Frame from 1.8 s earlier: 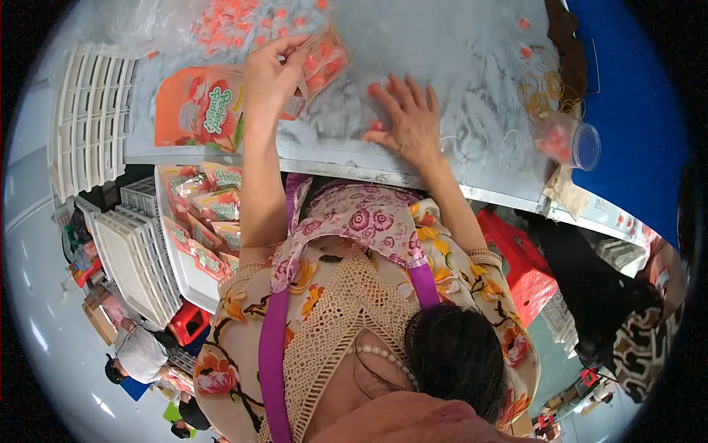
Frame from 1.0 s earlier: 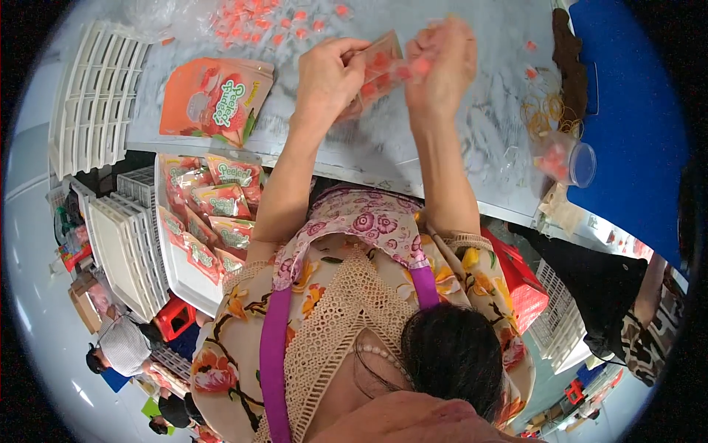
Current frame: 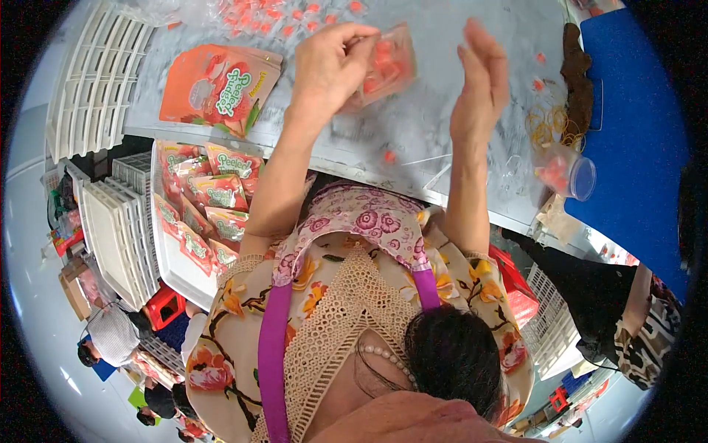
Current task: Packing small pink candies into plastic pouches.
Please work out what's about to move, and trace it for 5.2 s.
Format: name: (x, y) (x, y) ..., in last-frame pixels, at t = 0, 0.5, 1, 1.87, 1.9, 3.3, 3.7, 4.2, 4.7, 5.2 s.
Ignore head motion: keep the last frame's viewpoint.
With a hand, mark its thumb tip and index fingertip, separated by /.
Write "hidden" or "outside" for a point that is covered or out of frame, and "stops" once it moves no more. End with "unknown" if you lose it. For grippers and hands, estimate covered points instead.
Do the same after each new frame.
orange candy pouch: (382, 69) (349, 54) (354, 59) (342, 71) (345, 71) (280, 126) (258, 140) (176, 216) (170, 260) (168, 240)
wrapped pink candy: (389, 156) (404, 124) (428, 22) hidden hidden hidden hidden hidden hidden hidden
left hand: (365, 43)/(370, 34) (336, 26)/(344, 14) (332, 38)/(342, 19) (311, 41)/(313, 30) (317, 44)/(321, 35) (269, 110)/(268, 99) (239, 135)/(238, 129) (190, 221)/(188, 213) (171, 244)/(169, 241) (187, 161)/(180, 149)
right hand: (458, 59)/(467, 35) (398, 128)/(397, 111) (432, 40)/(437, 28) (385, 70)/(385, 61) (382, 69)/(382, 61) (278, 103)/(294, 81) (251, 124)/(253, 109) (217, 201)/(217, 183) (271, 22)/(261, 8) (355, 43)/(352, 26)

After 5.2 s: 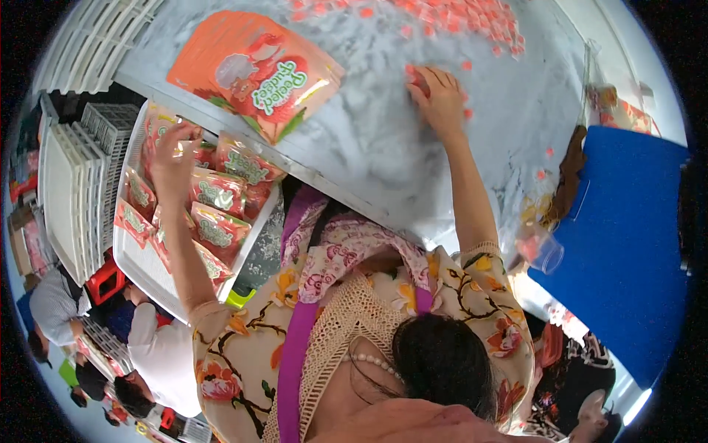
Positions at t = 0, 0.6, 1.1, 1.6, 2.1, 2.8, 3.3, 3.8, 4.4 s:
left hand: (191, 143)/(187, 127) (282, 131)/(273, 106) (272, 132)/(268, 113) (316, 141)/(317, 124) (286, 129)/(285, 98) (277, 131)/(279, 106) (281, 136)/(282, 110) (280, 137)/(280, 109) (270, 127)/(271, 118)
right hand: (413, 85)/(417, 68) (498, 160)/(511, 147) (477, 171)/(488, 157) (439, 174)/(446, 163) (469, 142)/(479, 128) (481, 90)/(489, 74) (426, 33)/(425, 20) (417, 48)/(400, 32) (411, 45)/(389, 28)

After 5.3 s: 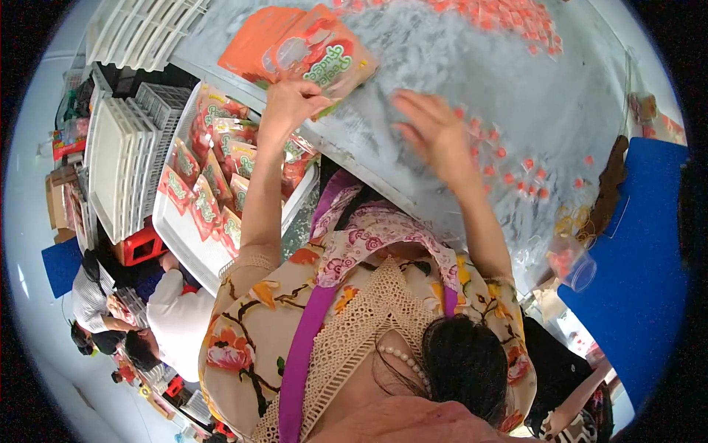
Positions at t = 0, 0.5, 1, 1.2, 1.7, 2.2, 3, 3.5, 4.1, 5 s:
orange candy pouch: (319, 58) (360, 65) (368, 74) (359, 79) (400, 98) (363, 79) (434, 97) (415, 120) (451, 130) (437, 99)
handful of wrapped pink candies: (480, 138) (480, 138) (480, 138) (480, 138) (480, 138) (477, 150) (517, 152) (492, 133) (475, 135) hidden
left hand: (329, 99)/(322, 99) (350, 100)/(350, 94) (373, 103)/(381, 90) (365, 108)/(374, 94) (371, 88)/(392, 76) (351, 76)/(361, 59) (430, 105)/(445, 90) (459, 119)/(464, 112) (468, 110)/(474, 98) (448, 87)/(451, 72)
right hand: (409, 126)/(403, 101) (376, 119)/(362, 104) (396, 123)/(390, 109) (385, 120)/(382, 109) (405, 159)/(397, 140) (439, 190)/(468, 143) (509, 136)/(508, 141) (499, 126)/(503, 120) (498, 128)/(516, 112) (502, 166)/(532, 153)

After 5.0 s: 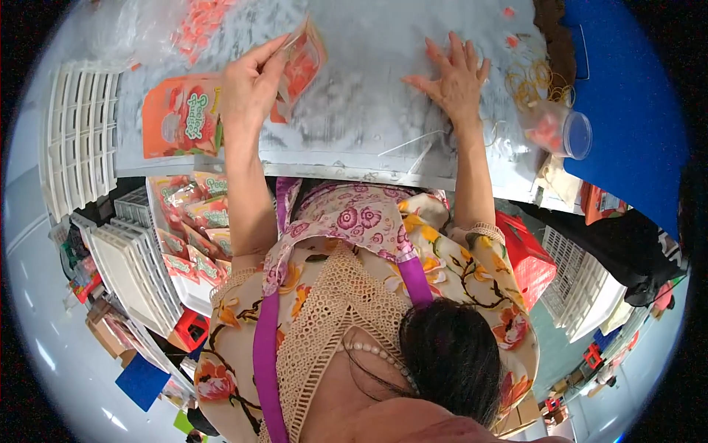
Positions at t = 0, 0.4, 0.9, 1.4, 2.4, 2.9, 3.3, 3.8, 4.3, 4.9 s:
orange candy pouch: (294, 69) (300, 67) (340, 70) (337, 71) (296, 70) (240, 81) (201, 112) (205, 148) (189, 219) (204, 266)
handful of wrapped pink candies: (454, 80) (440, 75) (399, 32) (361, 38) hidden hidden hidden hidden hidden hidden
left hand: (280, 56)/(280, 41) (279, 50)/(281, 33) (335, 40)/(345, 25) (335, 39)/(350, 25) (284, 31)/(289, 19) (257, 45)/(260, 52) (239, 71)/(231, 64) (258, 94)/(255, 84) (242, 126)/(236, 114) (214, 253)/(213, 246)
right hand: (412, 76)/(432, 44) (426, 70)/(431, 59) outside (401, 21)/(399, 3) (378, 48)/(378, 41) (349, 40)/(350, 39) (327, 33)/(328, 35) (276, 81)/(284, 63) (253, 112)/(261, 92) (226, 232)/(220, 223)

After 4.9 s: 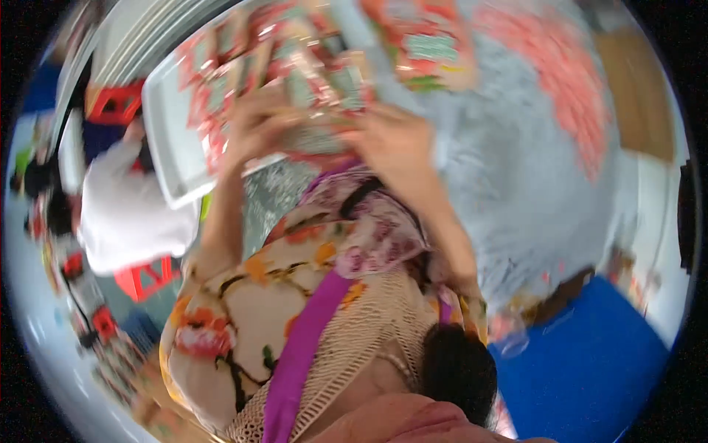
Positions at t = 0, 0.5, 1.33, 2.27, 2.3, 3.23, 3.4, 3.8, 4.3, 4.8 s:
orange candy pouch: (313, 138) (197, 164) (255, 152) hidden hidden hidden hidden hidden hidden hidden
handful of wrapped pink candies: hidden hidden (535, 199) (506, 235) (505, 236) (502, 236) (499, 236) (505, 239) stops
left hand: (299, 125)/(302, 116) (200, 144)/(200, 133) (497, 169)/(516, 165) (486, 210)/(505, 202) (489, 211)/(508, 205) (495, 185)/(508, 178) (480, 200)/(495, 195) (503, 157)/(521, 149) (502, 152)/(516, 145) (493, 136)/(507, 127)
right hand: (350, 141)/(358, 130) (571, 133)/(583, 129) (543, 218)/(536, 202) (505, 245)/(510, 234) (506, 246)/(511, 234) (490, 235)/(500, 221) (496, 233)/(506, 219) (533, 196)/(543, 176) (539, 241)/(555, 232) (529, 215)/(540, 204)

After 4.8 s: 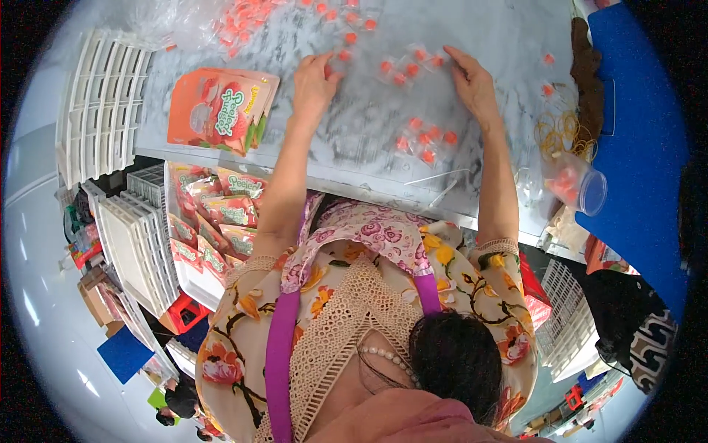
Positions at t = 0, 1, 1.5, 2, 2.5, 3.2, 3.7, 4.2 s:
handful of wrapped pink candies: (425, 140) (425, 140) (425, 140) (425, 140) (425, 140) (413, 129) (407, 117) (390, 110)
left hand: (340, 74)/(337, 55) (377, 78)/(371, 52) (348, 31)/(353, 15) (329, 30)/(335, 13) (362, 50)/(368, 21) (388, 97)/(388, 69) (416, 89)/(417, 79) (376, 53)/(385, 45)
right hand: (454, 67)/(447, 47) (533, 92)/(538, 75) (528, 76)/(530, 63) (539, 75)/(539, 58) (508, 67)/(509, 25) (418, 173)/(459, 127) (382, 143)/(420, 78) (388, 120)/(384, 87)

